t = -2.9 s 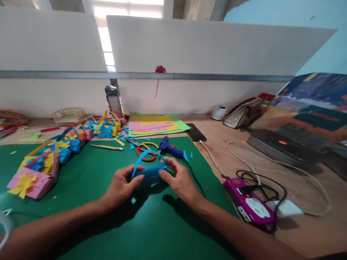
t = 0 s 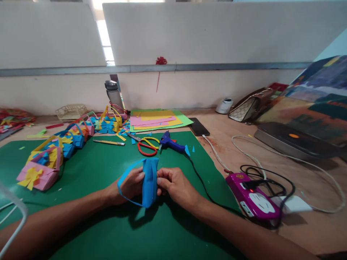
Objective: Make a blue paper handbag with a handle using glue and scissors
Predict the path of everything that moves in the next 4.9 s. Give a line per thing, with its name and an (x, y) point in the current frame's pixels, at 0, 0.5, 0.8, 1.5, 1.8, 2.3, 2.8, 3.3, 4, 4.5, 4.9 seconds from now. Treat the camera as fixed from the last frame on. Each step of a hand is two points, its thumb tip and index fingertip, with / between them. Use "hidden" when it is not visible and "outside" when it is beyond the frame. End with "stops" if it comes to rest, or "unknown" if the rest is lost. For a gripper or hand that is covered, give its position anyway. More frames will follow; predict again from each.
blue paper handbag with handle: (150, 183) (150, 184) (151, 183) (148, 178) (148, 179) (148, 180) (148, 179) (149, 179) (148, 182) (149, 176) (145, 178)
right hand: (157, 181)/(155, 186) (154, 182)/(155, 186) (154, 181)/(155, 187) (154, 181)/(155, 186) (156, 180)/(158, 188) (157, 181)/(161, 188) (157, 178)/(162, 186) (155, 172)/(154, 173) (153, 179)/(150, 175) (158, 171)/(155, 169) (157, 173)/(155, 168)

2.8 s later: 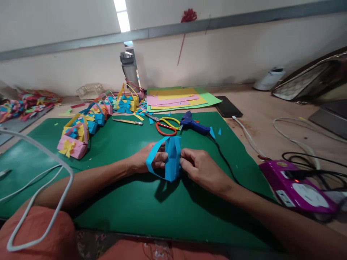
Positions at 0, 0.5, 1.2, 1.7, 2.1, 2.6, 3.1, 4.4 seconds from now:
blue paper handbag with handle: (172, 159) (173, 160) (172, 162) (173, 156) (170, 158) (168, 161) (169, 152) (170, 150)
left hand: (170, 156)/(176, 150) (174, 159)/(174, 148) (179, 168)/(181, 143) (167, 161)/(177, 134) (171, 163)/(179, 138) (171, 175)/(186, 150) (155, 121)/(155, 119) (172, 159)/(175, 141)
right hand: (181, 159)/(187, 167) (180, 153)/(178, 154) (177, 160)/(174, 156) (185, 152)/(181, 150) (184, 153)/(182, 149) (181, 160)/(176, 146) (181, 149)/(186, 149) (177, 160)/(181, 153)

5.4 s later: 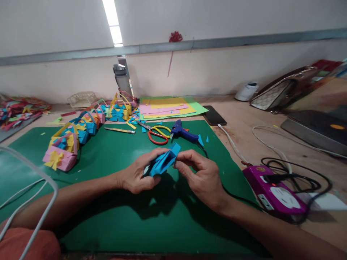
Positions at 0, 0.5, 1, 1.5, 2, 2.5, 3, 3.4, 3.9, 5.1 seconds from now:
blue paper handbag with handle: (164, 162) (163, 156) (165, 166) (166, 164) (162, 173) (162, 172) (161, 174) (160, 174) (161, 171) (165, 155)
left hand: (158, 179)/(172, 153) (165, 169)/(165, 144) (161, 175)/(168, 150) (162, 171)/(167, 155) (155, 177)/(162, 169) (152, 178)/(164, 168) (153, 175)/(163, 169) (154, 178)/(164, 169) (154, 177)/(163, 167) (152, 151)/(157, 144)
right hand: (175, 161)/(174, 161) (175, 158)/(175, 156) (166, 167)/(166, 148) (177, 156)/(173, 148) (174, 166)/(172, 167) (177, 163)/(177, 168) (171, 167)/(172, 168) (169, 168)/(170, 167) (173, 163)/(173, 165) (186, 150)/(184, 151)

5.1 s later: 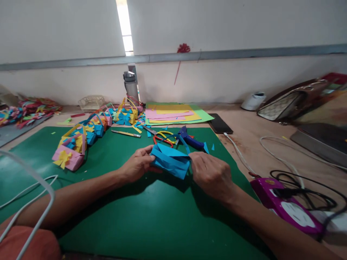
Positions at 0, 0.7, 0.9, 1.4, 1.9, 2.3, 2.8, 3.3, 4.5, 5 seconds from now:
blue paper handbag with handle: (171, 162) (173, 159) (175, 156) (174, 160) (176, 166) (172, 167) (174, 170) (175, 167) (171, 163) (167, 165)
left hand: (158, 157)/(163, 149) (163, 162)/(168, 147) (164, 165)/(171, 146) (162, 167)/(171, 149) (163, 171)/(172, 149) (169, 175)/(180, 159) (171, 186)/(180, 156) (163, 168)/(176, 156) (163, 174)/(174, 153) (160, 165)/(153, 173)
right hand: (192, 157)/(189, 158) (183, 160)/(181, 162) (180, 163)/(177, 156) (179, 163)/(179, 162) (174, 173)/(172, 174) (168, 180)/(163, 178) (173, 169)/(180, 188) (171, 170)/(168, 182) (164, 172)/(157, 176) (163, 173)/(163, 184)

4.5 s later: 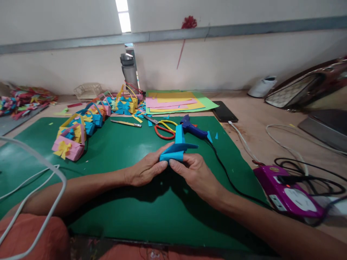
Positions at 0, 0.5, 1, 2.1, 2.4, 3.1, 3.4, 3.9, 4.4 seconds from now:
blue paper handbag with handle: (175, 152) (170, 154) (170, 153) (169, 155) (169, 151) (170, 150) (172, 152) (174, 147) (178, 145)
left hand: (167, 164)/(178, 142) (164, 154)/(156, 163) (159, 157)/(155, 164) (156, 158)/(155, 163) (157, 156)/(158, 162) (157, 157)/(156, 161) (158, 160)/(157, 164) (161, 157)/(159, 163) (168, 154)/(164, 159)
right hand: (168, 161)/(161, 165) (166, 163)/(166, 173) (167, 161)/(166, 170) (167, 166)/(169, 169) (167, 163)/(166, 167) (171, 158)/(170, 162) (173, 157)/(169, 160) (174, 158)/(165, 159) (175, 157)/(165, 157)

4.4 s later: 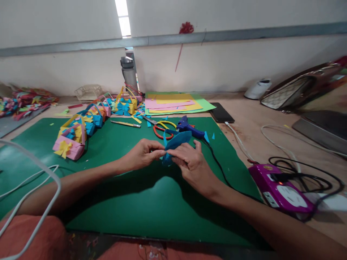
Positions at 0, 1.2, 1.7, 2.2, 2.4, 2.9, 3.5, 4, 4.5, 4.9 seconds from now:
blue paper handbag with handle: (176, 144) (174, 144) (176, 147) (175, 148) (176, 150) (173, 156) (175, 151) (174, 152) (169, 152) (172, 150)
left hand: (166, 153)/(162, 158) (163, 155)/(165, 153) (159, 149)/(163, 145) (155, 144)/(164, 136) (154, 147)/(164, 138) (159, 149)/(166, 141) (165, 141)/(166, 147) (166, 152)/(169, 154) unknown
right hand: (172, 155)/(163, 156) (174, 159)/(162, 160) (195, 137)/(190, 132) (197, 142)/(195, 135) (192, 145)/(189, 133) (175, 150)/(176, 150) (174, 145)/(175, 149) (174, 145)/(175, 149) (167, 138)/(167, 144) (175, 140)/(177, 141)

